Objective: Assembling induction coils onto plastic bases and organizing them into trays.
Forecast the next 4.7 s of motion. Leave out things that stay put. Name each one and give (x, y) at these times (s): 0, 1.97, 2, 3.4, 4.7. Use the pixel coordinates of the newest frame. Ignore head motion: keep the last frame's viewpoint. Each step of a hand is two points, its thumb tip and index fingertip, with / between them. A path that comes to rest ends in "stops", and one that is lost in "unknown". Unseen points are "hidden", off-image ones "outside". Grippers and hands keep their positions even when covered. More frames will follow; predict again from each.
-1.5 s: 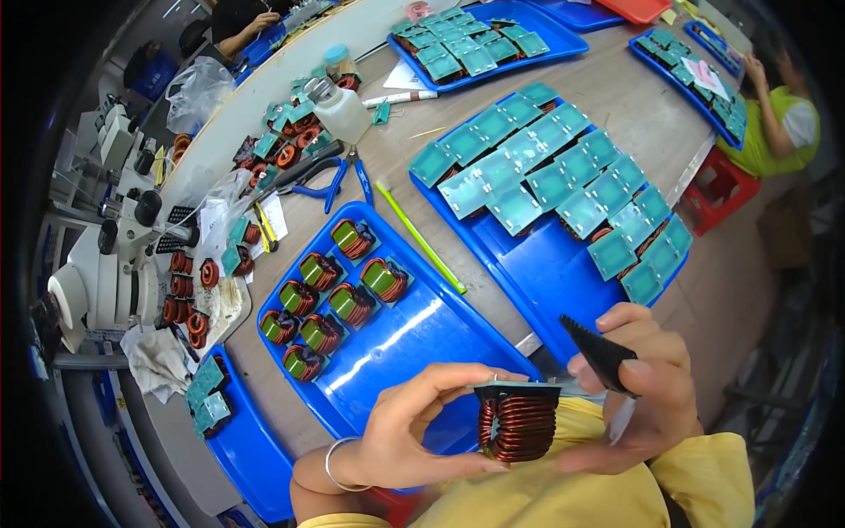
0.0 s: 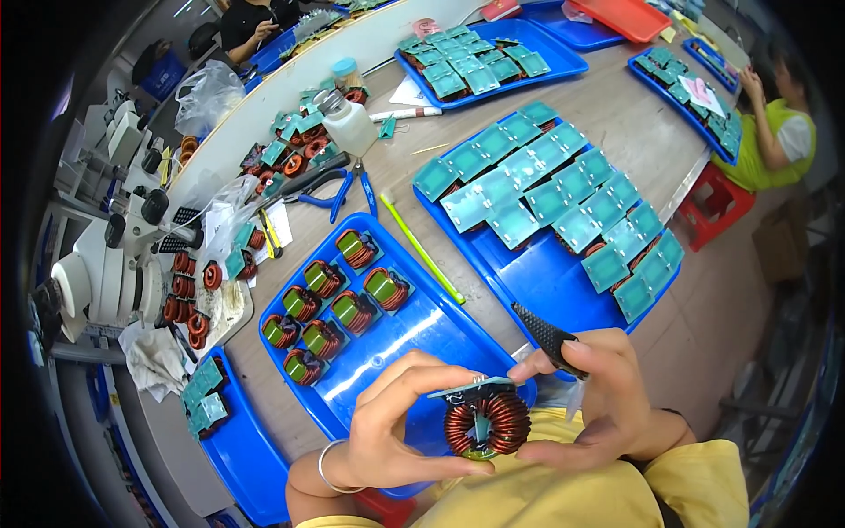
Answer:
black pointed hand tool: (552, 341) (552, 264) (554, 263) (668, 264) (567, 326)
copper coil on green base: (485, 417) (406, 383) (386, 387) (221, 404) (221, 404)
copper coil on green base: (514, 222) (514, 222) (514, 222) (517, 224) (498, 407)
left hand: (489, 468)/(471, 375) (376, 415)/(395, 329) (356, 414)/(374, 330) (523, 251)/(512, 204) (501, 460)/(490, 366)
right hand: (511, 449)/(563, 345) (522, 392)/(561, 246) (530, 384)/(567, 245) (646, 339)/(674, 253) (506, 441)/(570, 333)

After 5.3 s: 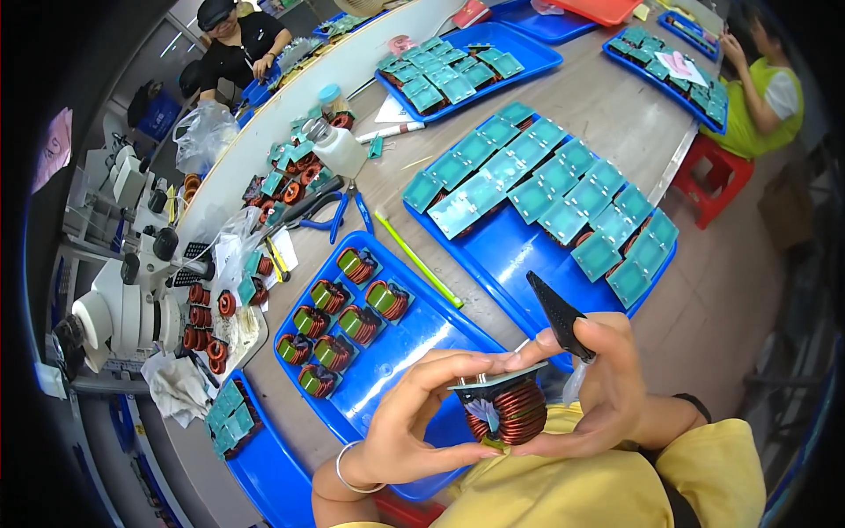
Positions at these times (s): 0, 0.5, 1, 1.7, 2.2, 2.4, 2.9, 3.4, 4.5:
black pointed hand tool: (560, 317) (519, 322) (529, 312) (551, 321) (551, 316) (548, 310) (555, 342) (538, 308) (525, 311)
copper coil on green base: (503, 407) (501, 399) (482, 399) (499, 396) (506, 404) (505, 405) (507, 400) (484, 394) (477, 385)
left hand: (497, 458)/(489, 358) (502, 448)/(475, 358) (500, 456)/(467, 361) (500, 453)/(467, 359) (503, 467)/(480, 368) (504, 476)/(479, 369) (503, 451)/(484, 370) (500, 449)/(479, 347) (492, 434)/(450, 351)
right hand: (509, 444)/(557, 324) (499, 442)/(544, 329) (511, 441)/(534, 315) (511, 437)/(548, 334) (509, 449)/(553, 329) (509, 452)/(556, 318) (501, 448)/(559, 347) (515, 440)/(549, 311) (508, 423)/(533, 309)

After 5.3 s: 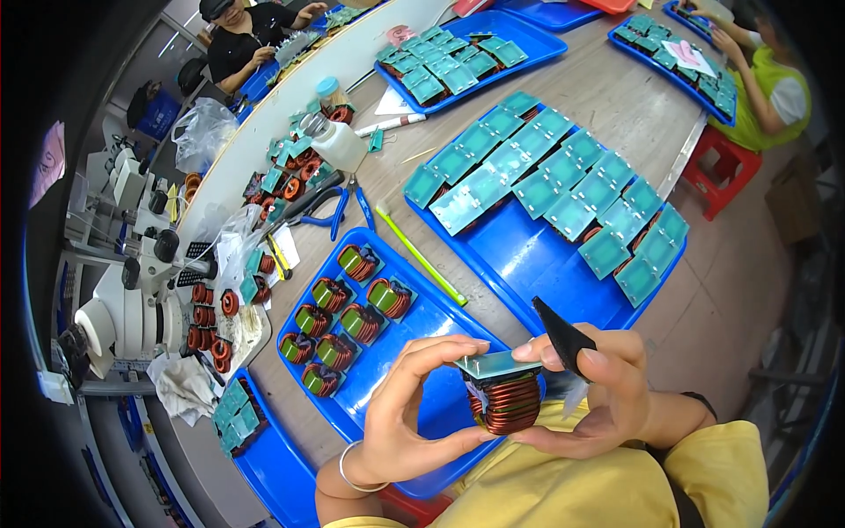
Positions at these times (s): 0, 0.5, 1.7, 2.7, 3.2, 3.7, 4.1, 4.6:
black pointed hand tool: (564, 338) (549, 338) (525, 403) (560, 381) (601, 345) (632, 328) (680, 268) (692, 219)
copper coil on green base: (503, 393) (484, 397) (471, 398) (468, 388) (447, 385) (431, 383) (361, 411) (345, 404)
left hand: (497, 436)/(471, 349) (498, 435)/(452, 373) (491, 415)/(451, 404) (498, 423)/(438, 362) (457, 399)/(425, 353) (446, 399)/(412, 374) (373, 429)/(342, 404) (465, 385)/(453, 353)
right hand: (510, 427)/(576, 350) (513, 416)/(555, 349) (542, 416)/(541, 412) (569, 396)/(570, 387) (604, 359)/(611, 349) (643, 341)/(643, 327) (689, 293)/(686, 266) (656, 287)/(698, 222)

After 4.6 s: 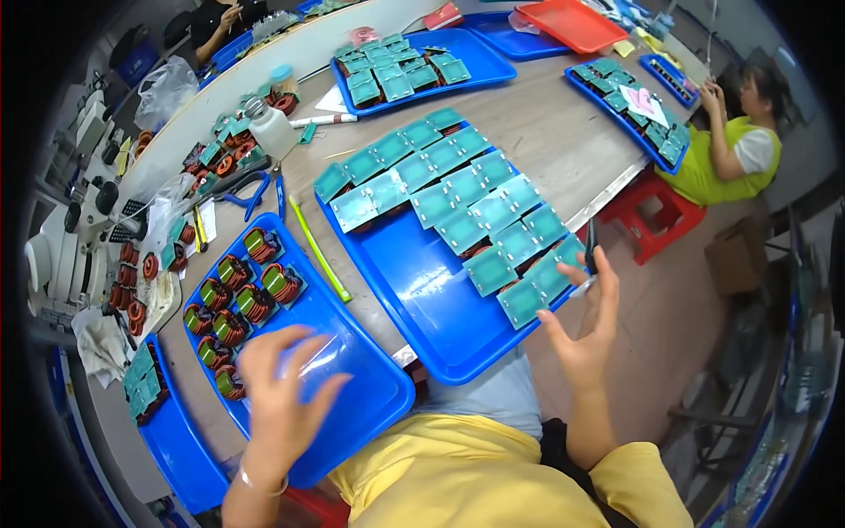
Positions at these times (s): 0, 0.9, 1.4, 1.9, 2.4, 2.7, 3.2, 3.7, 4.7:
black pointed hand tool: (590, 248) (539, 289) (430, 355) (407, 357) (419, 364) (429, 358) (415, 350) (416, 343) (390, 347)
copper coil on green base: (523, 304) (433, 379) (346, 439) (344, 449) (344, 446) (354, 448) (359, 447) (337, 444) (332, 435)
left hand: (334, 380)/(319, 345) (391, 361)/(417, 335) (362, 483)/(351, 401) (391, 490)/(347, 410) (392, 476)/(343, 408) (405, 483)/(352, 403) (407, 490)/(352, 400) (393, 486)/(325, 402) (376, 469)/(313, 400)
right hand: (543, 312)/(596, 251) (498, 405)/(551, 285) (403, 451)/(406, 367) (389, 481)/(397, 366) (393, 471)/(399, 375) (397, 474)/(419, 369) (385, 479)/(399, 369) (395, 482)/(403, 357) (384, 455)/(375, 356)

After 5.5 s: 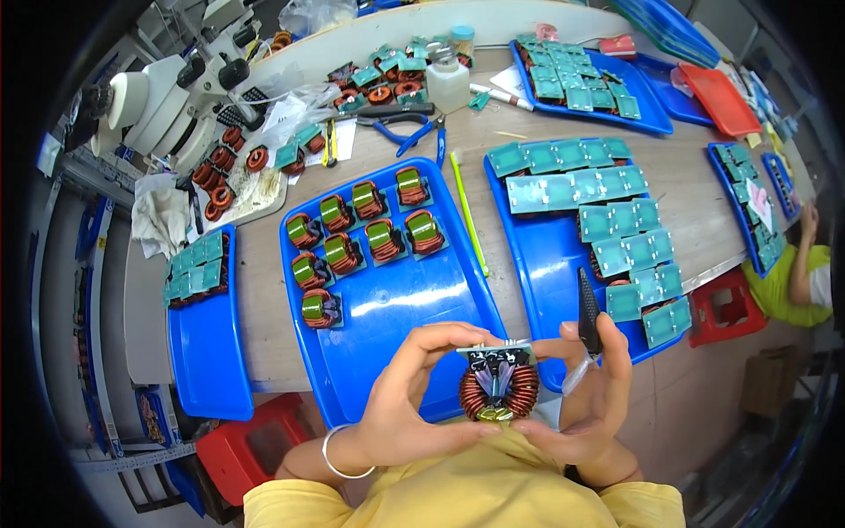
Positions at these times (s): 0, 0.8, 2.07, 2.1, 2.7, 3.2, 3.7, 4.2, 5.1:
black pointed hand tool: (589, 314) (647, 305) (598, 304) (598, 306) (595, 312) (608, 293) (592, 298) (588, 302) (612, 301)
copper coil on green base: (499, 384) (541, 380) (517, 376) (518, 376) (523, 371) (509, 357) (516, 357) (521, 360) (529, 366)
left hand: (494, 435)/(477, 338) (489, 436)/(529, 314) (489, 432)/(516, 326) (489, 432)/(517, 326) (495, 421)/(519, 326) (490, 414)/(510, 306) (490, 411)/(527, 306) (493, 405)/(528, 314) (492, 414)/(523, 312)
right hand: (502, 426)/(594, 317) (510, 421)/(682, 310) (499, 418)/(627, 299) (500, 418)/(627, 299) (509, 411)/(602, 317) (504, 412)/(629, 281) (503, 411)/(613, 291) (509, 402)/(593, 306) (512, 408)/(624, 303)

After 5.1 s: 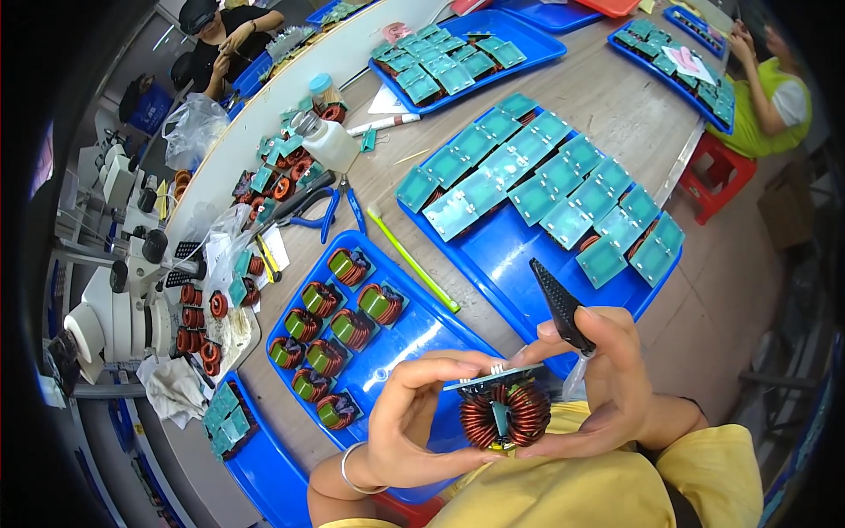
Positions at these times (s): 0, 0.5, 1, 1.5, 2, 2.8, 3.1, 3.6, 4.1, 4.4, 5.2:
black pointed hand tool: (562, 308) (541, 317) (549, 305) (547, 312) (549, 316) (572, 324) (574, 335) (578, 303) (579, 282) (607, 269) (633, 250)
copper coil on green base: (504, 412) (503, 408) (492, 401) (498, 403) (500, 401) (500, 404) (520, 400) (501, 414) (494, 396) (485, 408) (247, 434)
left hand: (501, 456)/(474, 367) (510, 439)/(487, 368) (504, 450)/(486, 363) (505, 445)/(485, 365) (501, 442)/(481, 366) (504, 441)/(482, 369) (511, 430)/(494, 357) (510, 451)/(455, 364) (506, 432)/(479, 361) (508, 461)/(489, 345) (245, 438)/(218, 426)
right hand: (514, 447)/(569, 315) (502, 458)/(566, 328) (517, 442)/(559, 309) (515, 436)/(560, 316) (512, 434)/(553, 327) (515, 430)/(573, 343) (510, 428)/(570, 353) (522, 443)/(586, 310) (520, 440)/(594, 283) (553, 418)/(618, 272) (629, 360)/(643, 231)

